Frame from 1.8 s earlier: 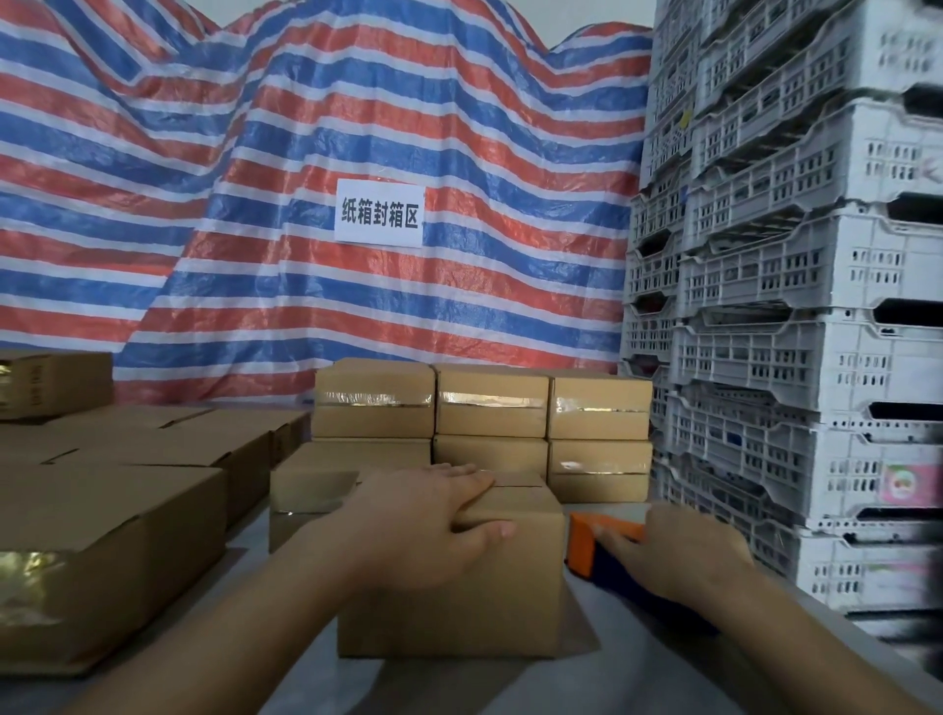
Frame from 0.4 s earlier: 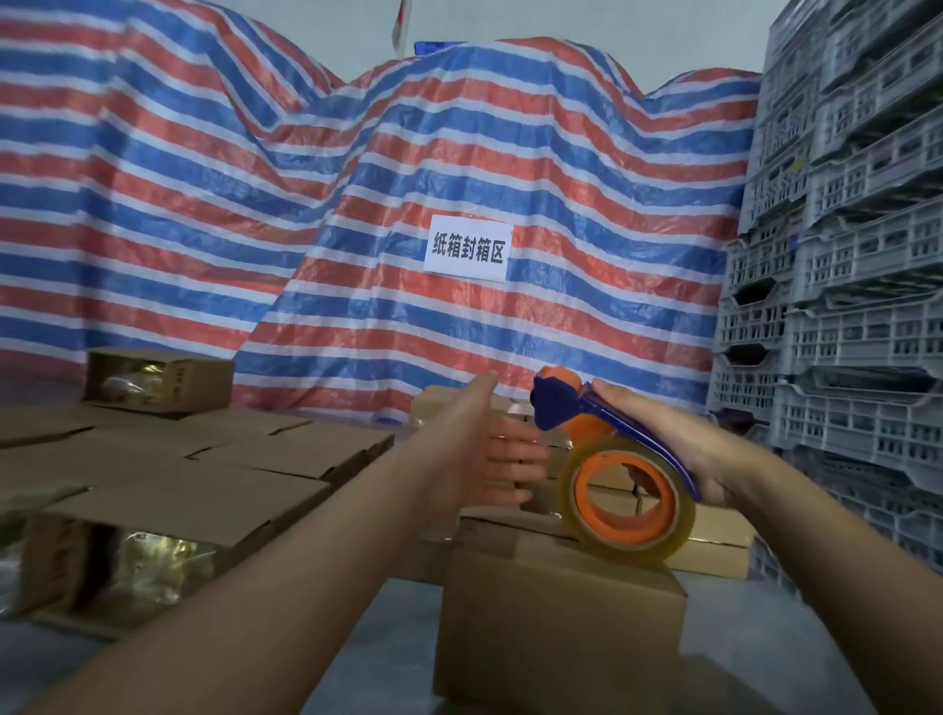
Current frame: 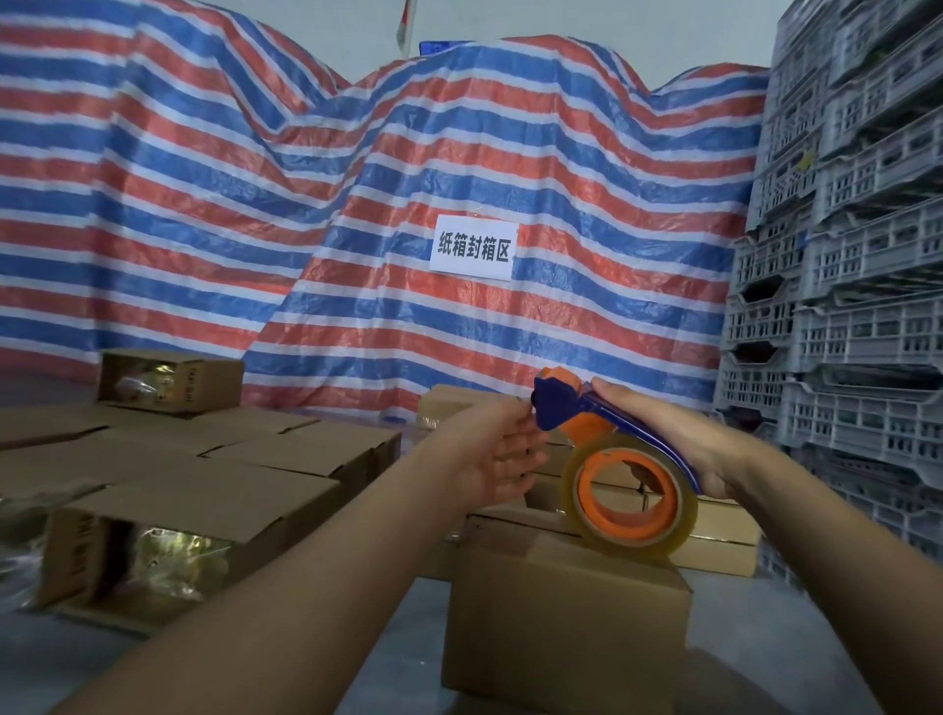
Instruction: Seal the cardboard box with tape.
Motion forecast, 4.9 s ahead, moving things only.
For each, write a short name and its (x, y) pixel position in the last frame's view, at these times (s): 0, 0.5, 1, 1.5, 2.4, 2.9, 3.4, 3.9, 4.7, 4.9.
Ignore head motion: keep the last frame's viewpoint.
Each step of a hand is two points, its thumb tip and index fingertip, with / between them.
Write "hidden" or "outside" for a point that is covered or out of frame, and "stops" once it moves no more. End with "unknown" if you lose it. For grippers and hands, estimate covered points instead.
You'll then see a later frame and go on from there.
blue and orange tape dispenser: (619, 472) (641, 482) (604, 483) (557, 500) (565, 494) (568, 497) (656, 506) (687, 495) (753, 544) (778, 531)
left hand: (543, 411)/(551, 428) (515, 468)/(519, 467) (479, 457)/(479, 460) (447, 518)/(451, 526) (436, 484)/(444, 510) (484, 498)/(473, 518) (489, 478)/(471, 499) (567, 571)/(535, 510) (641, 600)/(600, 517) (640, 599)/(601, 523)
right hand: (592, 383)/(575, 428) (587, 408)/(589, 446) (556, 409)/(561, 436) (504, 440)/(537, 464) (500, 442)/(529, 463) (504, 442)/(535, 468) (577, 468)/(596, 469) (593, 454)/(615, 472) (641, 481)/(666, 518) (666, 471)/(682, 501)

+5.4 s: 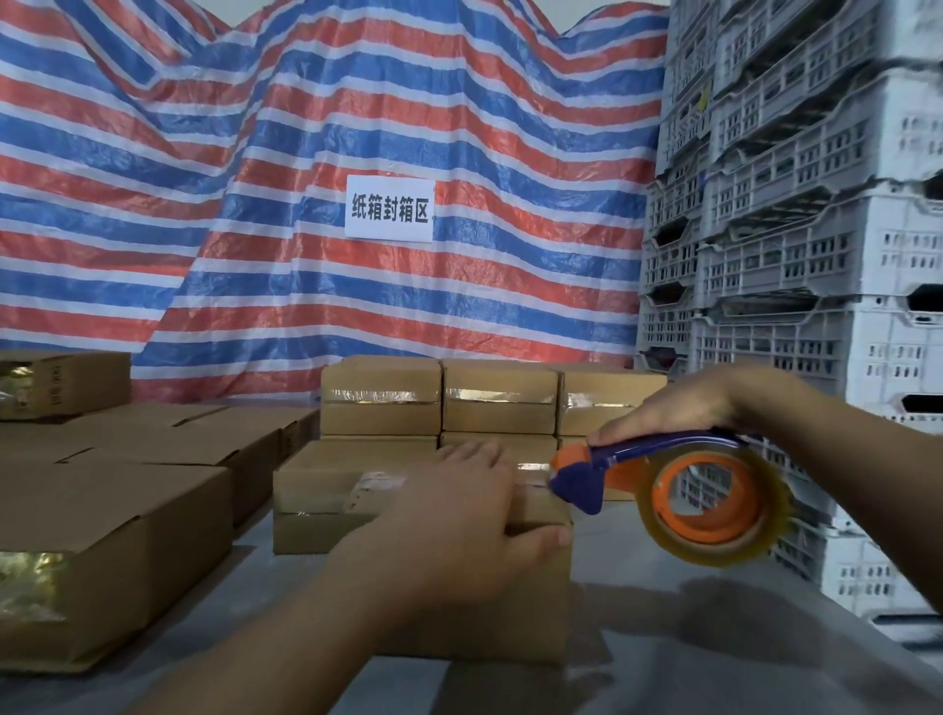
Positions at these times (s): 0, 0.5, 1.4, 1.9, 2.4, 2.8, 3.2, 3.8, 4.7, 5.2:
small brown cardboard box: (457, 568) (448, 566) (439, 565) (442, 564) (441, 565) (444, 564) (446, 563) (456, 565) (525, 576) (522, 573)
blue and orange tape dispenser: (678, 491) (735, 476) (695, 519) (691, 558) (722, 555) stops
left hand: (566, 530)/(526, 436) (592, 543)/(554, 469) (587, 537)/(560, 491) (587, 538)/(562, 483) (588, 540)/(562, 478) (586, 540)/(560, 479) (590, 560)/(559, 455) (500, 483)/(466, 379) (446, 491)/(437, 515) (505, 567)/(511, 488)
right hand: (588, 436)/(614, 467) (641, 419)/(666, 464) (615, 490)/(686, 501) (632, 527)/(691, 548) (577, 480)/(570, 500) (556, 514)/(547, 501) (592, 460)/(563, 446) (541, 484)/(552, 443) (562, 477)/(558, 520) (543, 603)/(546, 491)

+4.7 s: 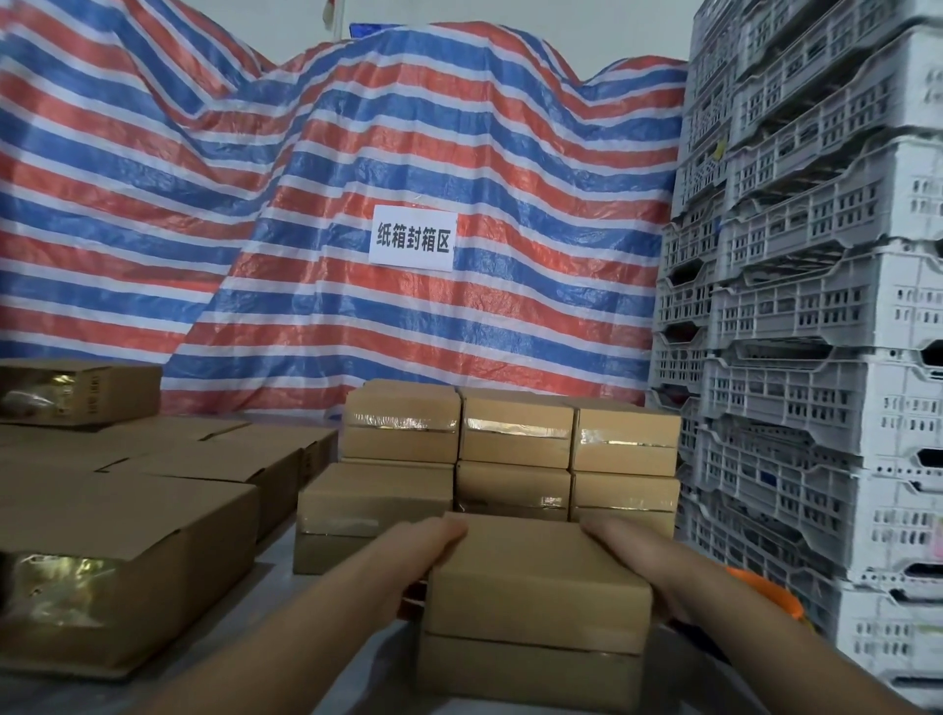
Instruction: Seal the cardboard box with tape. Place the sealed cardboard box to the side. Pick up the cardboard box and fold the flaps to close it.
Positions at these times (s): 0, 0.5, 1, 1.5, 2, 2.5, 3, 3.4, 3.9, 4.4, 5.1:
small brown cardboard box: (535, 612) (532, 609) (516, 536) (522, 534) (542, 522) (542, 522) (542, 522) (542, 522) (542, 522) (542, 522) hidden
small brown cardboard box: (78, 392) (78, 392) (78, 392) (78, 392) (78, 392) (78, 392) (40, 373) (47, 367) (45, 281) (167, 247) (432, 590)
left hand: (468, 522)/(456, 545) (525, 602)/(531, 523) (514, 524)/(508, 485) (518, 522)/(509, 484) (306, 493)/(290, 506) (159, 359)/(152, 372) (54, 371)/(76, 322) (66, 363)/(82, 367) (152, 255)/(161, 258) (364, 239)/(348, 248) (463, 469)/(435, 480)
right hand: (578, 514)/(573, 557) (561, 640)/(565, 528) (545, 543)/(552, 490) (539, 528)/(553, 466) (375, 580)/(425, 612) (214, 398)/(217, 401) (102, 363)/(136, 335) (94, 384)/(139, 350) (113, 239)/(165, 245) (351, 220)/(320, 248) (541, 468)/(492, 512)

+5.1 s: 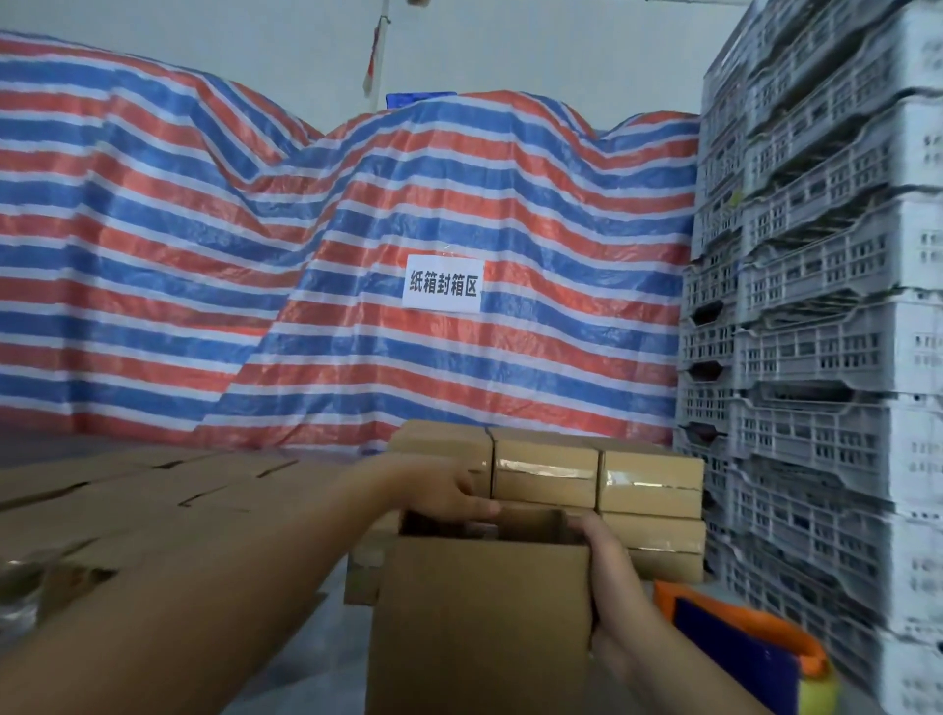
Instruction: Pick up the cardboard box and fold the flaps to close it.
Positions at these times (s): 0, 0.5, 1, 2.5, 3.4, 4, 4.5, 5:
small brown cardboard box: (483, 612) (506, 601) (507, 611) (509, 620) (509, 622) (507, 628) (507, 630) (506, 641)
left hand: (500, 510)/(474, 519) (433, 484)/(450, 501) (388, 508)/(427, 531) (432, 537)/(450, 550) (414, 501)/(455, 524) (452, 542)/(457, 558) (450, 545)/(423, 471) (444, 545)/(453, 520)
right hand: (569, 510)/(526, 549) (589, 507)/(549, 545) (574, 544)/(545, 588) (589, 530)/(557, 563) (563, 557)/(549, 578) (577, 527)/(545, 554) (561, 558)/(558, 515) (557, 558)/(546, 556)

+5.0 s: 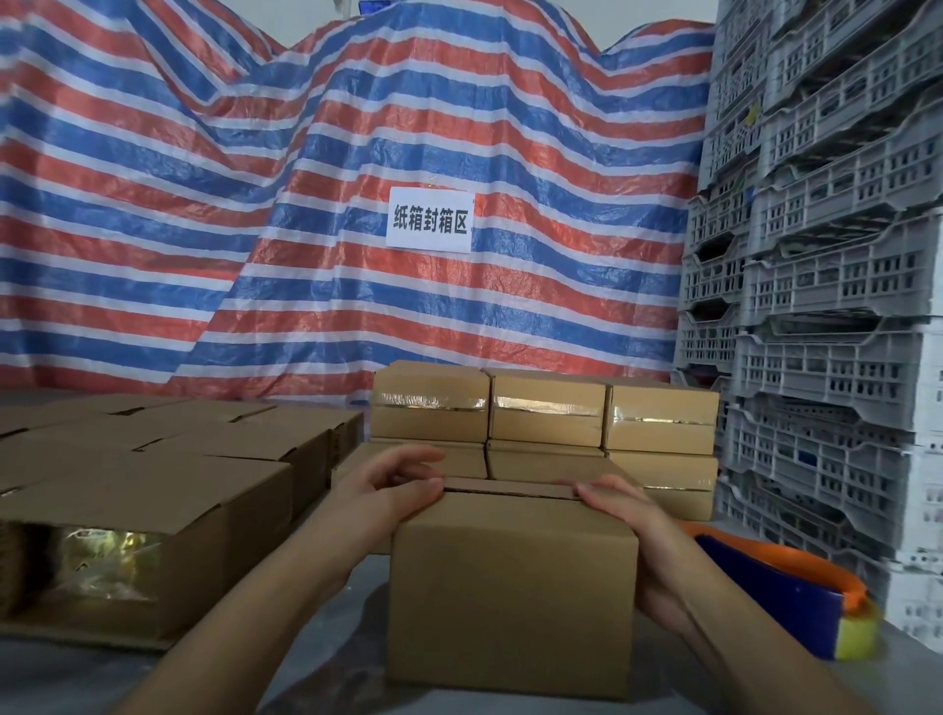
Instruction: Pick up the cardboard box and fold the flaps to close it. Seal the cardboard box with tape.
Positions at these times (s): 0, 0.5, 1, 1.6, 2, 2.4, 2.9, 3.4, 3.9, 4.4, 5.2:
blue and orange tape dispenser: (778, 590) (778, 590) (778, 590) (760, 578) (756, 494) (637, 392) (597, 421) (564, 424) (558, 427) (552, 426) (573, 443)
left hand: (439, 484)/(449, 456) (603, 531)/(558, 441) (594, 563)/(554, 474) (596, 563)/(553, 487) (600, 540)/(553, 497) (612, 542)/(554, 508) (543, 455)/(549, 461) (431, 365)/(482, 417) (461, 395)/(476, 403) (461, 422)/(463, 421) (434, 433)/(428, 431)
right hand: (572, 494)/(557, 493) (577, 494)/(560, 493) (649, 447)/(647, 483) (688, 552)/(749, 578) (712, 446)/(764, 510) (633, 302)/(602, 360) (571, 338)/(556, 390) (527, 344)/(518, 386) (511, 349)/(504, 393) (507, 355)/(501, 401) (502, 378)/(514, 413)

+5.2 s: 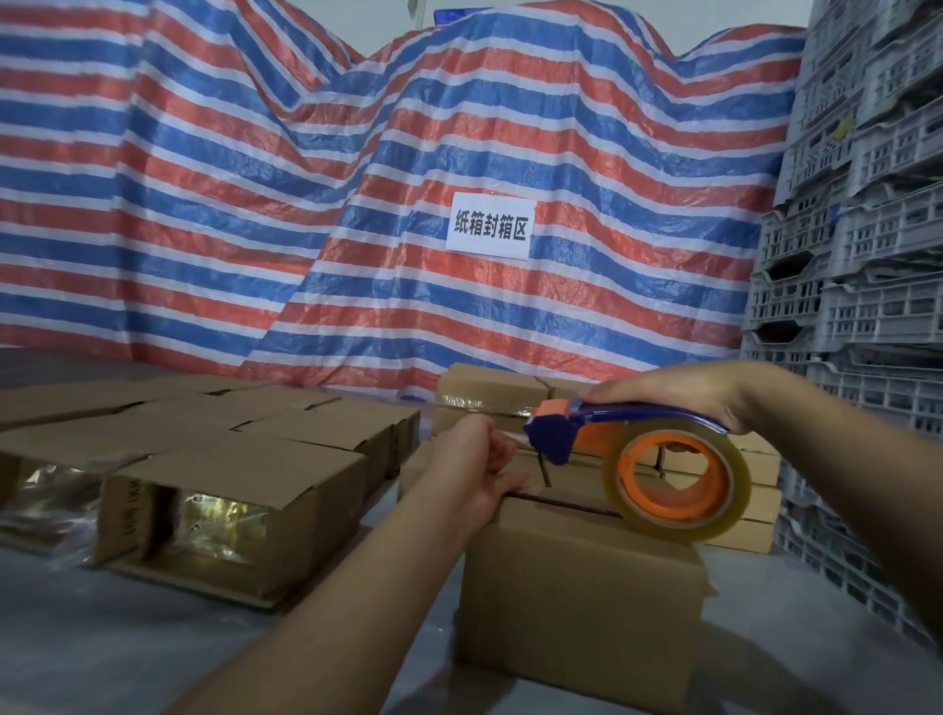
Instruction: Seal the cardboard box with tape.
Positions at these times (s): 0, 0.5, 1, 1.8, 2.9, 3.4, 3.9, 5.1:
blue and orange tape dispenser: (651, 467) (630, 467) (619, 465) (606, 466) (605, 468) (615, 461) (627, 466) (728, 493)
small brown cardboard box: (582, 600) (582, 600) (582, 600) (581, 600) (576, 590) (589, 595) (601, 593) (599, 599)
left hand: (505, 441)/(503, 440) (480, 461)/(482, 464) (471, 485)/(476, 490) (477, 496)/(471, 516) (492, 481)/(489, 498) (498, 476)/(494, 501) (509, 482)/(528, 468) (509, 487)/(531, 478)
right hand: (577, 397)/(582, 429) (540, 415)/(565, 439) (524, 419)/(546, 438) (513, 426)/(542, 447) (513, 424)/(530, 440) (524, 421)/(566, 449) (534, 419)/(558, 436) (630, 451)/(670, 473)

